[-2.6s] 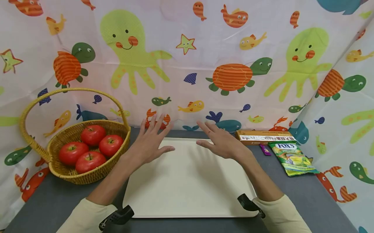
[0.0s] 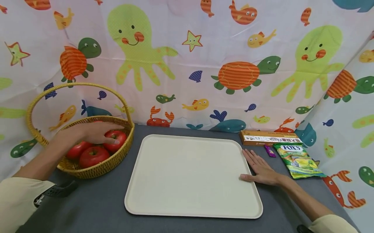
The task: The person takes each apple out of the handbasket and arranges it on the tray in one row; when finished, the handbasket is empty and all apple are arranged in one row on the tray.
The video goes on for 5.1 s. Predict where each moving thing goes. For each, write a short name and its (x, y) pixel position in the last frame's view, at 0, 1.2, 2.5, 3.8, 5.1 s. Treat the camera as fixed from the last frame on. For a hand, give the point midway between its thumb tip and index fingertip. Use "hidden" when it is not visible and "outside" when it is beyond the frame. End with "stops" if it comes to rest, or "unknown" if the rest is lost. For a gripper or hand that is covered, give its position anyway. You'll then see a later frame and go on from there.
red apple: (115, 140) (116, 141) (109, 130) (145, 131) (222, 149)
left hand: (124, 136) (124, 140) (117, 128) (152, 129) (226, 149)

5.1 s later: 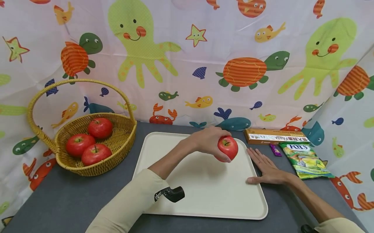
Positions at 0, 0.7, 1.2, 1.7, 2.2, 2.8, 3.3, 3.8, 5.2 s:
red apple: (226, 148) (243, 156) (247, 158) stops
left hand: (231, 148) (247, 155) (251, 156) (249, 155) (243, 150) (218, 140) (205, 133) (189, 129) (122, 133)

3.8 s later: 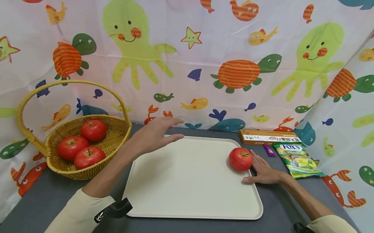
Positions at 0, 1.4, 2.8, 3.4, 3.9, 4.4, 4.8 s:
red apple: (90, 158) (90, 158) (92, 157) (92, 151) (101, 157) (112, 158) (125, 158)
left hand: (185, 130) (117, 135) (99, 160) (101, 153) (109, 158) (120, 161) (132, 160)

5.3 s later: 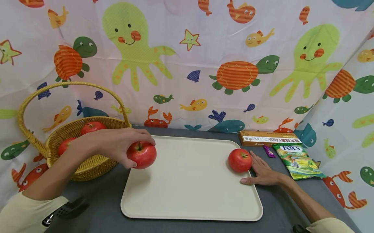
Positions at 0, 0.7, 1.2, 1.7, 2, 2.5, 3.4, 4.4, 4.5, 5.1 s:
red apple: (141, 154) (168, 150) (192, 152) (209, 156) (212, 158) stops
left hand: (147, 158) (173, 153) (196, 154) (214, 157) (217, 158) (220, 158) (220, 152) (191, 142) (187, 138) (147, 120)

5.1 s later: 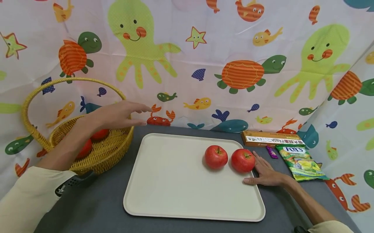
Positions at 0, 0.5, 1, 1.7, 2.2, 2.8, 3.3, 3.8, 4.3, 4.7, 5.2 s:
red apple: (99, 133) (99, 133) (99, 133) (99, 129) (101, 122) (111, 126) (129, 129) (152, 134) (177, 140) (186, 152) (187, 155)
left hand: (151, 118) (128, 119) (112, 122) (104, 123) (108, 118) (119, 122) (135, 126) (157, 132) (181, 138) (190, 150) (192, 154)

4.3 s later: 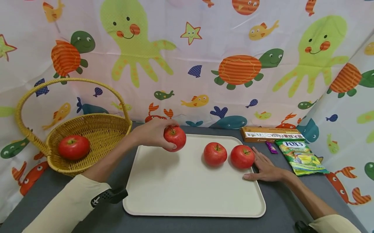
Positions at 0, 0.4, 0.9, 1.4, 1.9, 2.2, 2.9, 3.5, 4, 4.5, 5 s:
red apple: (174, 138) (184, 151) stops
left hand: (179, 137) (189, 148) (190, 152) (190, 151) (192, 148) (190, 145) (158, 130) (121, 124) (94, 127) (86, 140) (87, 141)

